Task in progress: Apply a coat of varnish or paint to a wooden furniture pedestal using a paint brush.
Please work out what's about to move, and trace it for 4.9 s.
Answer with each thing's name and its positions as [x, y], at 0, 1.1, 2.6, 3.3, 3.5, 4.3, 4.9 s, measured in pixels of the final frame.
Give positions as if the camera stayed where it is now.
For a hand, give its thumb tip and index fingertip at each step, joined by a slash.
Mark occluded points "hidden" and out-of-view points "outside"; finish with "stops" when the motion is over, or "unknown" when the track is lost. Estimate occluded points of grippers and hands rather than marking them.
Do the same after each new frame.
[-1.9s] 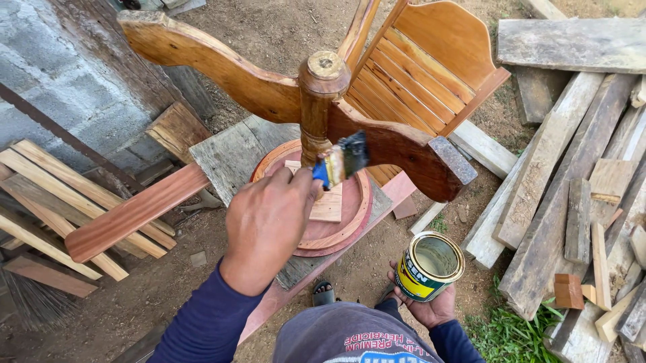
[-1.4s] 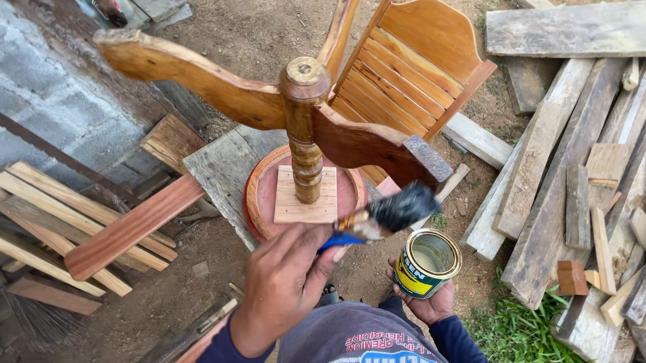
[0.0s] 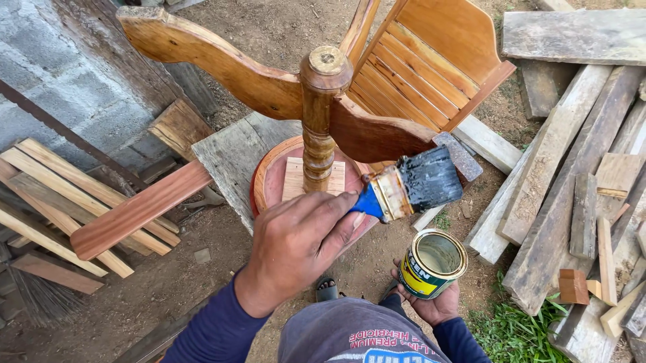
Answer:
blue-handled paint brush: [389, 195] [349, 160] [384, 200] [386, 228] [408, 228] [346, 192] [360, 179]
open green and yellow varnish can: [433, 263] [433, 263] [428, 260] [426, 264] [422, 266] [418, 261] [420, 259]
left hand: [358, 220]/[351, 198] [327, 187]/[318, 169] [359, 227]/[350, 207] [364, 251]/[355, 231] [383, 254]/[371, 238] [342, 232]/[336, 219] [335, 203]/[331, 183]
right hand: [447, 261]/[412, 252] [447, 261]/[411, 253] [441, 258]/[406, 251] [441, 257]/[404, 251] stops

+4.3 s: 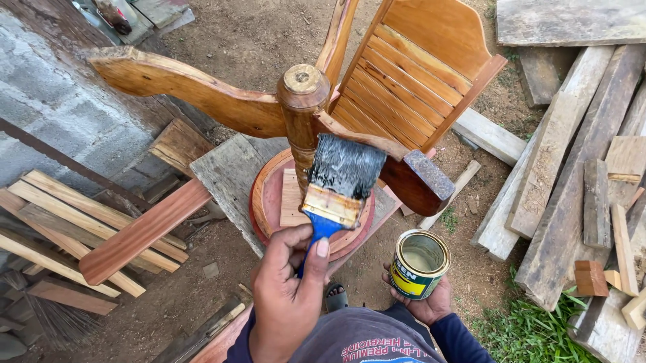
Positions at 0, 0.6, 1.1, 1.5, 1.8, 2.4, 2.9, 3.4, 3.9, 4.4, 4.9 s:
blue-handled paint brush: [331, 207] [344, 193] [367, 238] [417, 274] [404, 250] [392, 248] [403, 257] [353, 242] [346, 186] [314, 175] [331, 190]
open green and yellow varnish can: [419, 264] [421, 262] [424, 261] [437, 270] [447, 255] [448, 254] [433, 255] [422, 264] [427, 276] [418, 277] [411, 274]
left hand: [329, 249]/[323, 234] [321, 219]/[315, 198] [350, 263]/[339, 248] [403, 302]/[398, 283] [415, 283]/[408, 278] [402, 275]/[394, 267] [395, 298]/[387, 284] [339, 263]/[336, 252] [323, 207]/[316, 189] [296, 201]/[285, 187] [309, 213]/[300, 195]
right hand: [436, 256]/[398, 254] [438, 256]/[400, 254] [443, 255]/[403, 251] [446, 251]/[411, 246] [462, 247]/[426, 248] [462, 242]/[425, 249] [449, 246]/[413, 245] [439, 258]/[400, 255] [441, 272]/[405, 264] [432, 272]/[396, 266] [424, 269]/[389, 266]

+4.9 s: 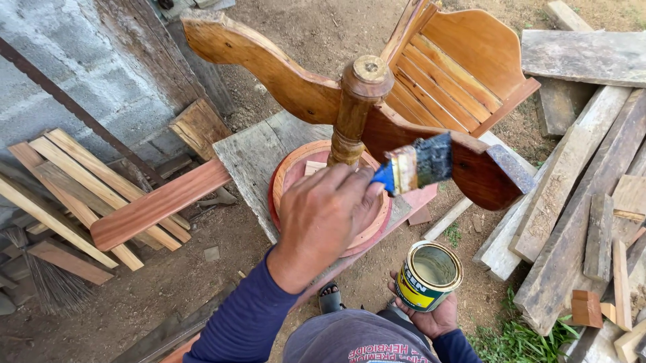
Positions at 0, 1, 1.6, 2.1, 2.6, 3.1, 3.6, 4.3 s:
blue-handled paint brush: [402, 169] [386, 172] [436, 216] [367, 168] [363, 171] [365, 154] [375, 160] [350, 127]
open green and yellow varnish can: [428, 275] [425, 275] [417, 271] stops
left hand: [378, 189]/[369, 172] [371, 192]/[360, 182] [405, 237]/[398, 211] [350, 189]/[341, 172] [347, 187]/[339, 177] [341, 177]/[337, 164] [349, 178]/[341, 166] [323, 142]/[320, 136]
right hand: [442, 271]/[406, 265] [438, 270]/[403, 264] [434, 266]/[399, 262] [435, 264]/[396, 261] [436, 263]/[400, 258] [429, 263]/[394, 259] [431, 264]/[394, 261] [434, 264]/[399, 259]

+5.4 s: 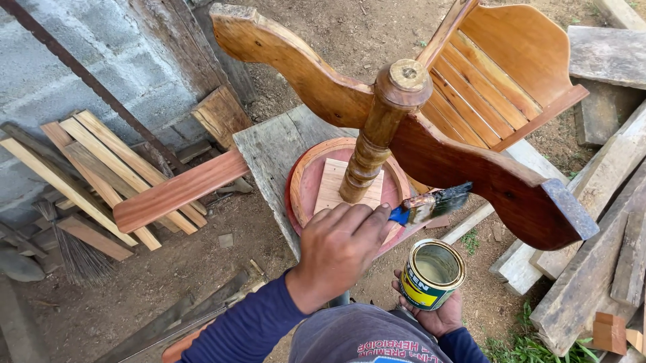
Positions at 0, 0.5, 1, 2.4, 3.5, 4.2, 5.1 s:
blue-handled paint brush: [417, 209] [377, 158] [418, 213] [408, 216] [374, 164] [356, 152] [370, 137]
open green and yellow varnish can: [431, 274] [438, 281] [445, 301] [410, 287] stops
left hand: [384, 224]/[381, 205] [362, 176]/[353, 168] [393, 231]/[384, 219] [380, 226]/[376, 214] [342, 185]/[344, 169] [332, 179]/[333, 161] [344, 160]/[341, 145]
right hand: [444, 269]/[410, 262] [452, 275]/[414, 271] [463, 293]/[422, 292] [427, 289]/[397, 272] [423, 289]/[392, 271] stops

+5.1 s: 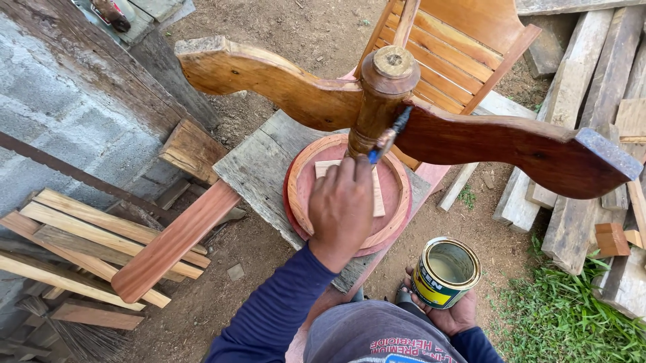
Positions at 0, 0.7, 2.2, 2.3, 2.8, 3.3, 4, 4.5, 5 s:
blue-handled paint brush: [385, 142] [395, 140] [367, 165] [367, 162] [449, 177] [411, 251] [403, 271] [458, 295] [457, 282]
open green and yellow varnish can: [444, 272] [438, 266] [436, 265] [436, 264] [440, 267] [453, 266] [453, 268] [432, 290] [439, 295]
left hand: [364, 173]/[356, 158] [371, 176]/[367, 156] [355, 196]/[348, 182] [356, 188]/[348, 176] [429, 210]/[419, 196] [401, 299]/[405, 283] [408, 282]/[407, 259] [464, 324]/[465, 297] [466, 289]/[457, 277]
right hand: [457, 267]/[421, 260] [456, 260]/[415, 257] [449, 259]/[413, 255] [449, 260]/[414, 255] [462, 263]/[425, 258] [473, 262]/[433, 254] [468, 256]/[431, 247] [457, 261]/[414, 254] [460, 261]/[413, 254]

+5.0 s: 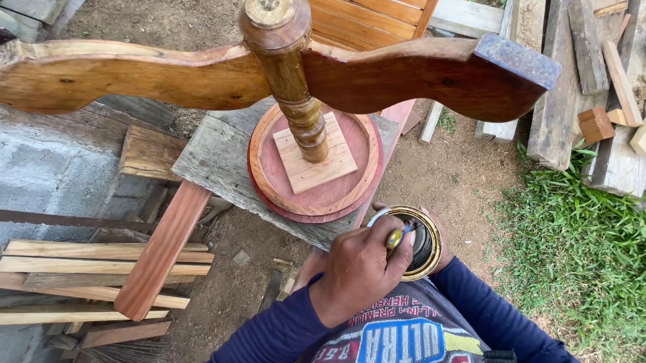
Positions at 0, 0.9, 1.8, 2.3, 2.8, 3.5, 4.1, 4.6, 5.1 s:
blue-handled paint brush: [403, 233] [384, 238] [384, 242] [357, 244] [369, 242] [373, 239] [322, 234] [342, 239] [358, 257]
open green and yellow varnish can: [409, 243] [394, 246] [392, 246] [394, 245] [396, 245] [396, 245] [388, 234] [389, 234] [383, 245]
left hand: [412, 238]/[402, 228] [394, 232]/[379, 232] [396, 238]/[380, 236] [347, 238]/[336, 244] [373, 243]/[366, 244] [382, 243]/[372, 240] [274, 220]/[281, 218] [284, 237]/[292, 235] [362, 282]/[351, 269]
right hand: [423, 204]/[377, 208] [419, 217]/[377, 209] [419, 221]/[377, 211] [421, 215]/[378, 211] [420, 217]/[379, 211] [427, 213]/[376, 210] [415, 211]/[391, 209] [417, 209]/[384, 209] [409, 214]/[368, 208]

